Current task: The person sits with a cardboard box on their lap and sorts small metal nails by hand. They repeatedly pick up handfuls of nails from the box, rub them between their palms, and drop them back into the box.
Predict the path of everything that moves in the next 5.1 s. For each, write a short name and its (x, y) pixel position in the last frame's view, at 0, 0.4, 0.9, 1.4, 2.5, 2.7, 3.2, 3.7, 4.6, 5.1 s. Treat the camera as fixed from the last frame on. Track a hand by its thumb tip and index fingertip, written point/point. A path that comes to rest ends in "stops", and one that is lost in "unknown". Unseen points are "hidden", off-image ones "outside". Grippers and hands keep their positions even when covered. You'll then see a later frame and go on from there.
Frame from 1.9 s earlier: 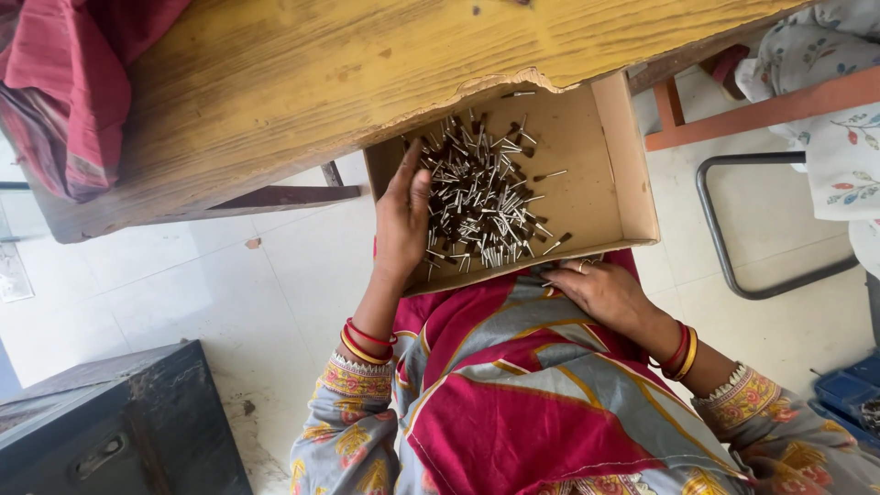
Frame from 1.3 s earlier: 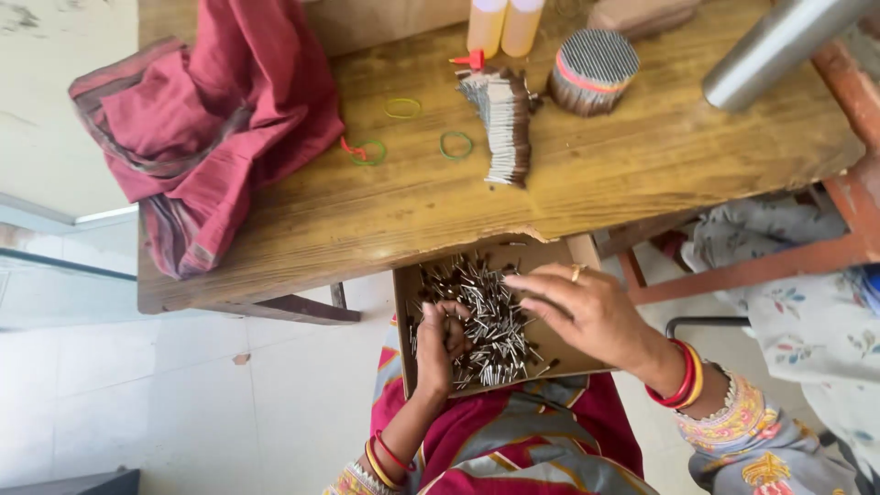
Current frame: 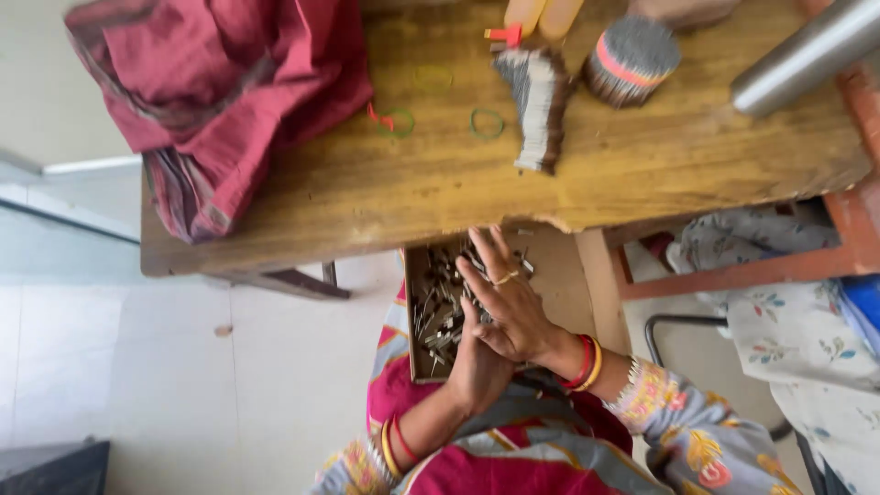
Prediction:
bunch of metal pins with brown tips: (539, 146) (524, 158) (518, 149) (522, 153) (474, 255) (482, 275) (505, 336) (480, 312) hidden hidden
left hand: (473, 319)/(498, 280) (476, 305)/(515, 285) (473, 300)/(510, 288) (489, 183)/(477, 148) (481, 224)/(479, 215) (496, 251)/(494, 241) (524, 329)/(517, 283) (503, 313)/(496, 291) (530, 286)/(525, 259) (518, 277)/(513, 252)
right hand: (479, 342)/(459, 263) (527, 182)/(536, 111) (527, 177)/(537, 132) (527, 173)/(537, 136) (520, 187)/(517, 151) (510, 268)/(504, 221) (506, 364)/(489, 312) (511, 424)/(500, 390) (536, 291)/(513, 266) (531, 282)/(511, 267)

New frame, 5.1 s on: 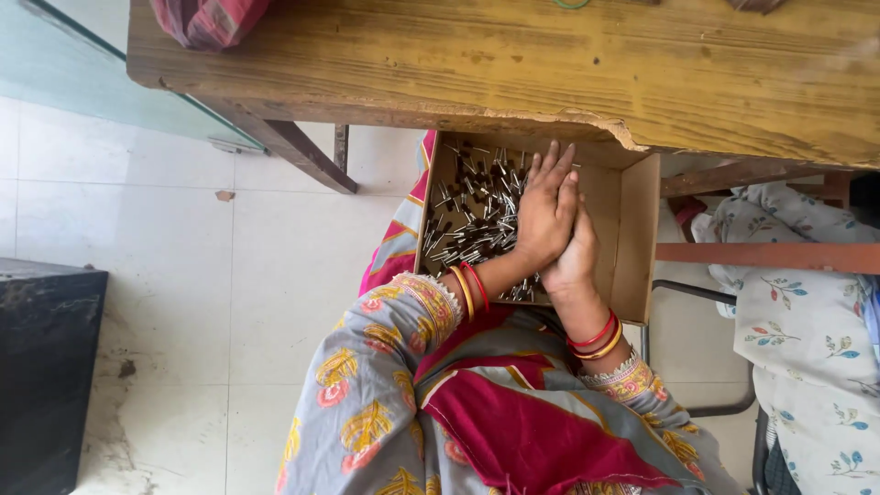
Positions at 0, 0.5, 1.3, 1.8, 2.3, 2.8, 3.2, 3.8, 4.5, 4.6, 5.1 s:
left hand: (581, 188)/(582, 157) (577, 188)/(578, 160) (587, 195)/(586, 164) (594, 216)/(594, 171) (595, 211)/(592, 173) (585, 206)/(590, 173) (571, 181)/(570, 148) (585, 194)/(585, 160) (591, 196)/(594, 158) (576, 167)/(575, 139) (567, 175)/(560, 149)
right hand: (588, 199)/(567, 177) (582, 196)/(557, 177) (596, 198)/(579, 169) (604, 192)/(585, 165) (605, 197)/(586, 164) (602, 193)/(584, 164) (582, 186)/(552, 161) (598, 190)/(580, 158) (608, 179)/(587, 147) (581, 181)/(555, 161) (572, 191)/(554, 167)

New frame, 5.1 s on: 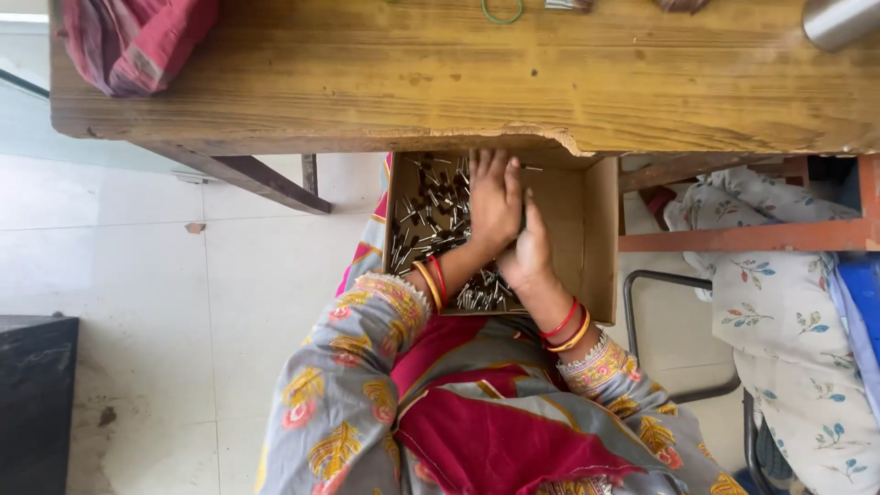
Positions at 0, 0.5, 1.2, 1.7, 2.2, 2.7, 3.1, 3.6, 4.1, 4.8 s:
bunch of metal pins with brown tips: hidden hidden hidden hidden hidden hidden (511, 249) (513, 229) (513, 226) (512, 217)
left hand: (524, 177)/(517, 151) (519, 180)/(514, 160) (535, 196)/(532, 162) (535, 199)/(530, 159) (540, 190)/(536, 154) (547, 198)/(540, 160) (507, 168)/(491, 152) (506, 170)/(499, 154) (519, 176)/(506, 151) (531, 195)/(526, 156)
right hand: (532, 192)/(514, 169) (532, 197)/(508, 180) (546, 195)/(526, 165) (549, 186)/(528, 158) (553, 190)/(534, 158) (553, 189)/(531, 158) (526, 189)/(494, 173) (522, 189)/(494, 171) (525, 190)/(492, 175) (541, 183)/(515, 150)

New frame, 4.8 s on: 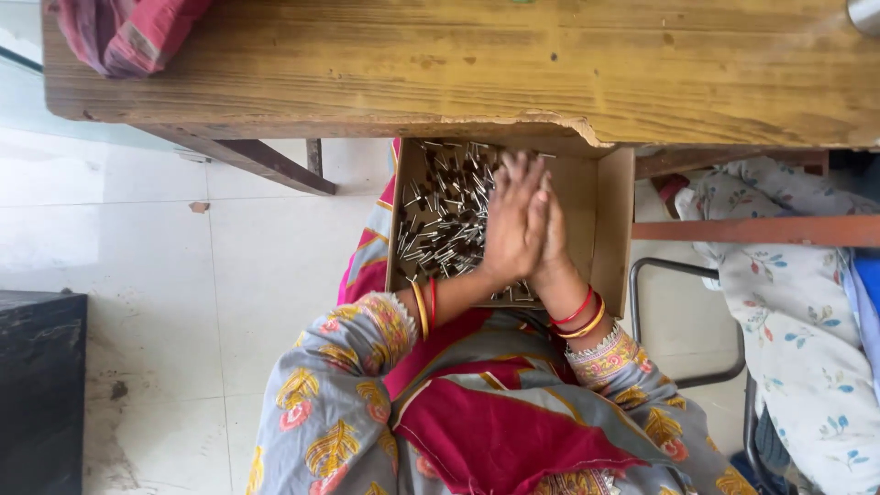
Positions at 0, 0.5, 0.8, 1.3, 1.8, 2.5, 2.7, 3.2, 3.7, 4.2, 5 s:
single metal pin with brown tip: hidden hidden hidden hidden (549, 336) (557, 342) (560, 344) (554, 338) (550, 340) (557, 267) (541, 249)
left hand: (545, 202)/(540, 161) (492, 168)/(502, 183) (496, 188)/(501, 162) (450, 184)/(473, 169) (481, 206)/(486, 181) (494, 223)/(507, 207) (497, 221)/(508, 204) (481, 213)/(491, 196) (501, 241)/(515, 228) (548, 271)/(557, 244) (535, 249)/(541, 240)
right hand: (555, 190)/(530, 155) (580, 191)/(525, 172) (576, 239)/(583, 190) (542, 334)/(541, 309) (548, 339)/(553, 330) (567, 356)/(568, 344) (565, 354)/(564, 338) (573, 348)/(565, 337) (561, 351)/(553, 334) (564, 274)/(565, 274) (552, 251)/(558, 248)

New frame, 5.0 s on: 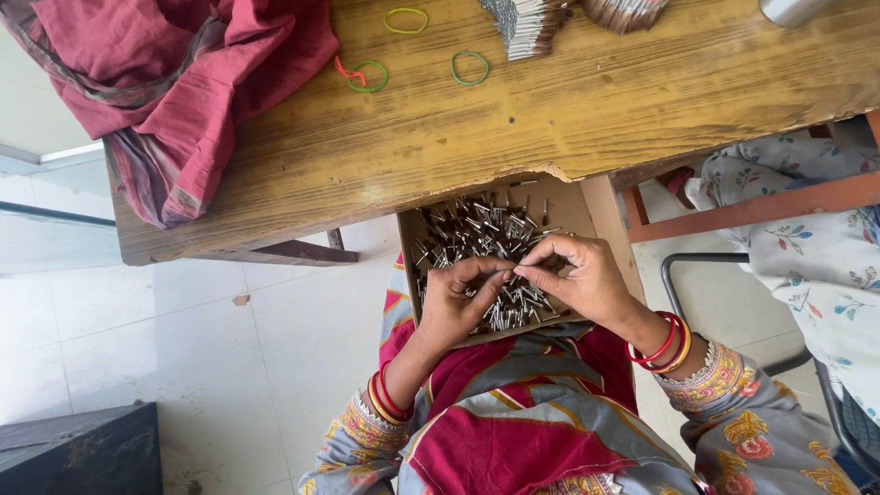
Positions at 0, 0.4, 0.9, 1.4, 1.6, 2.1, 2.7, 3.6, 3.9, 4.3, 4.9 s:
bunch of metal pins with brown tips: (533, 33) (533, 33) (533, 33) (513, 9) (516, 4) (551, 15) (499, 239) hidden hidden hidden hidden
left hand: (504, 275)/(508, 265) (499, 265)/(498, 258) (493, 242)/(490, 242) (480, 244)/(476, 243) (483, 242)/(478, 243) (460, 169)/(451, 137) (477, 208)/(497, 187) (535, 231)/(531, 199) (546, 233)/(545, 202) (515, 225)/(507, 194) (514, 208)/(508, 184)
right hand: (521, 272)/(527, 268) (514, 261)/(520, 256) (526, 136)/(527, 103) (521, 35)/outside (518, 33)/outside (529, 11)/outside (505, 264)/(477, 173) (552, 219)/(530, 186) (554, 212)/(529, 183) (529, 216)/(513, 193) (525, 218)/(501, 199)

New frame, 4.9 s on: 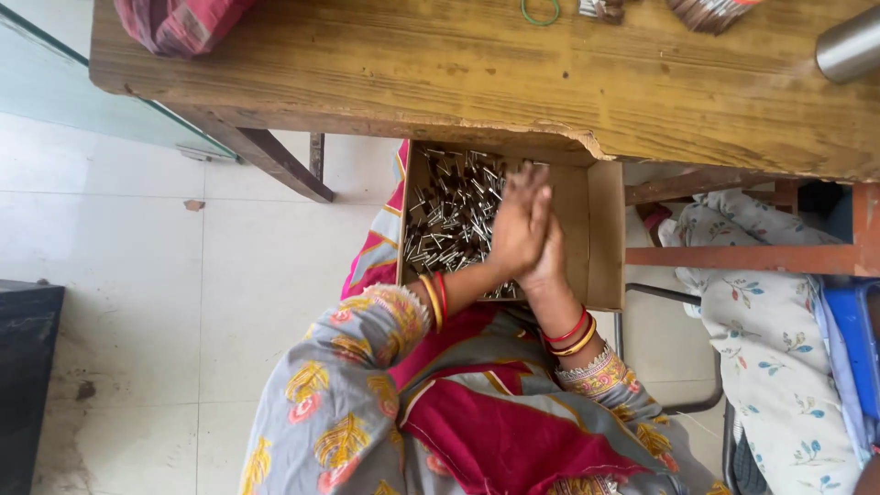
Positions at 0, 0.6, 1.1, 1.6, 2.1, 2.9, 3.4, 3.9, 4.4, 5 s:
left hand: (545, 192)/(542, 167) (552, 218)/(556, 191) (532, 168)/(527, 149) (539, 261)/(535, 234) (581, 423)/(602, 423) (524, 187)/(521, 159) (510, 187)/(512, 154) (506, 182)/(505, 154) (514, 187)/(513, 159) (520, 192)/(521, 155)
right hand: (548, 207)/(528, 180) (554, 203)/(529, 180) (549, 203)/(528, 178) (529, 245)/(531, 219) (463, 207)/(456, 186) (514, 199)/(492, 180) (511, 200)/(487, 179) (508, 199)/(482, 180) (526, 197)/(500, 173) (543, 197)/(522, 164)

